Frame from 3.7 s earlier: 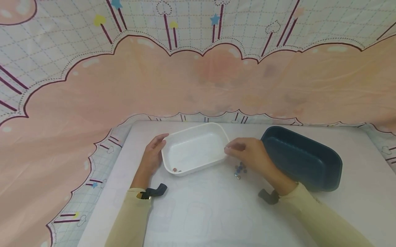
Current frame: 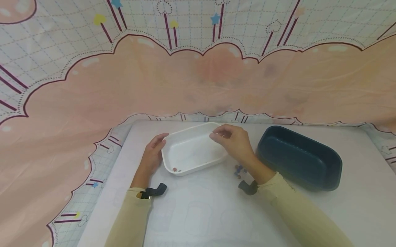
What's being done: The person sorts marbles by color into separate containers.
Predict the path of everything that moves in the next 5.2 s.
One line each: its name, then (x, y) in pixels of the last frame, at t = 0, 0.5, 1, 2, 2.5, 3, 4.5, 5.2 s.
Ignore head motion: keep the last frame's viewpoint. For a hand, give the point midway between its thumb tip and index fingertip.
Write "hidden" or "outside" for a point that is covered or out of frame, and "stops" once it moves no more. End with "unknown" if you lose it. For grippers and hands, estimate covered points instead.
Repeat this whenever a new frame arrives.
right hand: (208, 135) (218, 138) (225, 144) (232, 156) (232, 161) (232, 165) stops

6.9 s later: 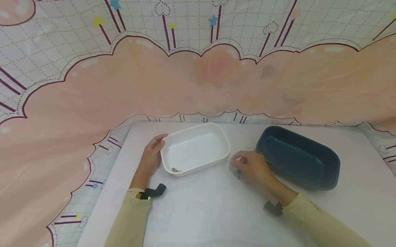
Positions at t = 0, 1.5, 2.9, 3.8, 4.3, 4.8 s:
pale amber glass marble: (231, 161) (224, 150) (218, 139) (216, 137) (216, 137) (221, 155)
right hand: (227, 161) (220, 150) (215, 138) stops

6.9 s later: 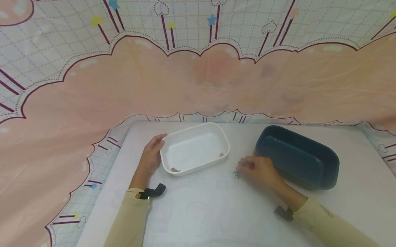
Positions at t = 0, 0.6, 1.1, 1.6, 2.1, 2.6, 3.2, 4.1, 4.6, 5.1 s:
amber glass marble: (238, 177) (237, 177) (237, 177) (237, 178) (237, 178) (237, 176) (235, 172) (233, 162) (230, 156) (226, 149)
right hand: (234, 166) (233, 174) (233, 176) (233, 177) (233, 177) (233, 175) (232, 172) (230, 162) (226, 156) (223, 149)

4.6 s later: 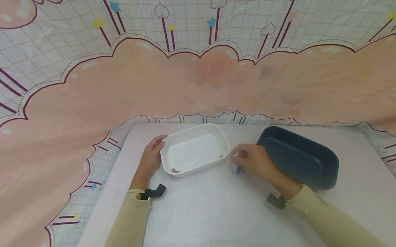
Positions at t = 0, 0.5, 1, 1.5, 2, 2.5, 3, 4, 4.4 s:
amber glass marble: (230, 157) (226, 150) (222, 145) (218, 139) (217, 136) (216, 136) (215, 136) (218, 157) (218, 157)
right hand: (226, 157) (223, 150) (219, 145) (215, 139) (214, 137) (213, 136) (213, 137) (213, 137) (216, 138)

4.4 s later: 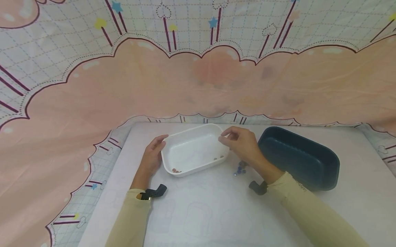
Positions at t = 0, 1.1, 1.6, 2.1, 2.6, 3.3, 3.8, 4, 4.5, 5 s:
right hand: (217, 138) (233, 149) (235, 157) (238, 163) (241, 166) (243, 170) (244, 173) stops

